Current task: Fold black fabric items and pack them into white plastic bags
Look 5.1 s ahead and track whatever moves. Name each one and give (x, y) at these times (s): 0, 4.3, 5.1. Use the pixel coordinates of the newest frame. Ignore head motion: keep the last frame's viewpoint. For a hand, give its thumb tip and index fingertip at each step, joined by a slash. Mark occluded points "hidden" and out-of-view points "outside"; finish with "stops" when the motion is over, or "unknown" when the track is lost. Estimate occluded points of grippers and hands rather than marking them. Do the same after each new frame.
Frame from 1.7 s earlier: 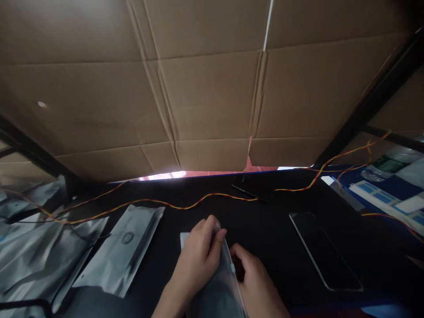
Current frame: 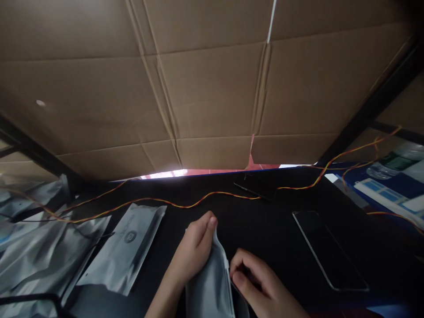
frosted white plastic bag: (209, 283) (94, 262) (94, 262)
frosted white ROCKBROS bag: (125, 247) (211, 276) (208, 271)
left hand: (216, 217)/(210, 237) (215, 298)/(221, 262) (210, 250)/(217, 230)
right hand: (230, 271)/(232, 281) (236, 247)/(230, 249) (231, 275)/(239, 286)

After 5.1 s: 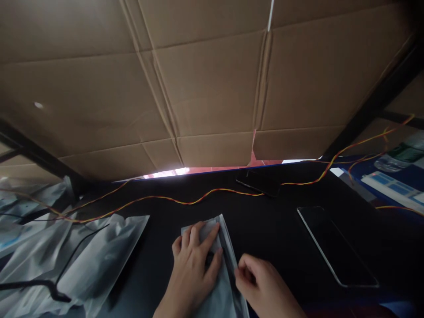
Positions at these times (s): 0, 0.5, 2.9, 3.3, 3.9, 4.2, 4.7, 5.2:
frosted white ROCKBROS bag: (212, 269) (208, 267) (139, 238) stops
black fabric item: hidden hidden (232, 255) (217, 252) (218, 253) (218, 248) (220, 248) (216, 249)
left hand: (214, 248)/(220, 227) (203, 256)/(206, 229) unknown
right hand: (236, 273)/(244, 283) (240, 270)/(233, 269) (297, 244)/(298, 232) (256, 244)/(245, 237) (224, 270)/(216, 235) (231, 250)/(222, 224) (237, 293)/(221, 270) (247, 259)/(243, 247)

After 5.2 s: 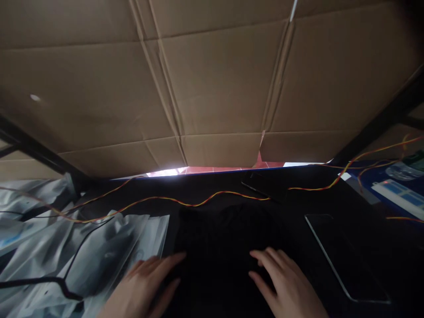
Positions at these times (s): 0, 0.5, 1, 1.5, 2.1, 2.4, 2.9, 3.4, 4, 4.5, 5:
frosted white ROCKBROS bag: (146, 247) (146, 247) (146, 247) (146, 247) (146, 247) (146, 247) (146, 247) (146, 247) (146, 247) (147, 257) (171, 264)
black fabric item: (222, 256) (225, 254) (230, 265) (234, 272) (237, 270) (234, 270) (222, 267) (233, 263) (224, 256) (232, 260) (243, 268)
left hand: (172, 278)/(184, 258) (191, 215)/(204, 203) (177, 253)/(190, 253) (178, 290)/(191, 270) (186, 266)/(200, 255) (194, 270)/(204, 264) (198, 269)/(208, 263) (199, 279)/(208, 257) (195, 270)/(204, 249) (169, 268)/(169, 252) unknown
right hand: (254, 267)/(249, 254) (261, 207)/(255, 198) (288, 251)/(276, 254) (299, 281)/(290, 255) (294, 261)/(297, 258) (281, 258)/(280, 249) (231, 265)/(222, 240) (263, 248)/(267, 230) (226, 272)/(218, 262) (221, 268)/(213, 241) (224, 311)/(222, 263)

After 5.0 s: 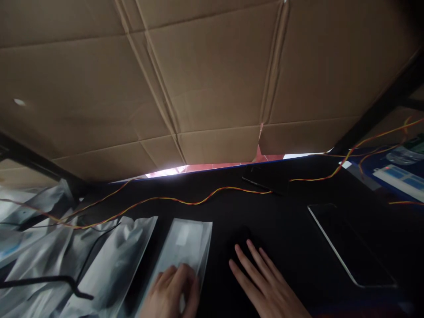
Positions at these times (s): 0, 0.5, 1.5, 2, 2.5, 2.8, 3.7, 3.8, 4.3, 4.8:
frosted white ROCKBROS bag: (174, 267) (203, 273) (202, 289) (213, 279) (218, 281) (216, 283) (221, 257) (220, 254) (217, 260) (224, 267)
black fabric item: (248, 263) (260, 269) (246, 274) (245, 278) (248, 276) (245, 279) (250, 264) (252, 259) (242, 264) (242, 267)
right hand: (232, 307)/(227, 260) (272, 291)/(250, 262) (249, 249)/(255, 256) (242, 286)/(237, 253) (245, 261)/(242, 222) (232, 246)/(252, 214) (246, 251)/(267, 212) (256, 256)/(272, 218) (241, 291)/(221, 280) (261, 266)/(260, 239)

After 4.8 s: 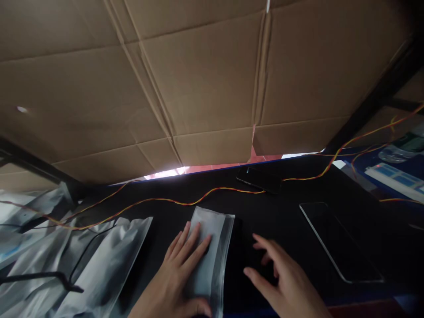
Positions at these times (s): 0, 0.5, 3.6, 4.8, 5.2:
frosted white ROCKBROS bag: (207, 261) (214, 261) (217, 259) hidden (206, 273)
left hand: (213, 315)/(209, 240) (232, 305)/(221, 242) (219, 275)/(230, 258) unknown
right hand: (252, 264)/(252, 238) (229, 260)/(231, 234) (252, 283)/(245, 277) unknown

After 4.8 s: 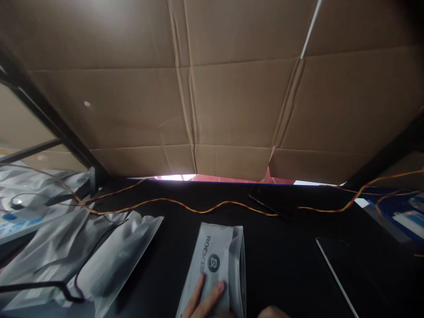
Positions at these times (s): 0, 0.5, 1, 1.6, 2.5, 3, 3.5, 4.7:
frosted white ROCKBROS bag: hidden (212, 284) (214, 282) (209, 277) (218, 289) (166, 271) (116, 253) hidden

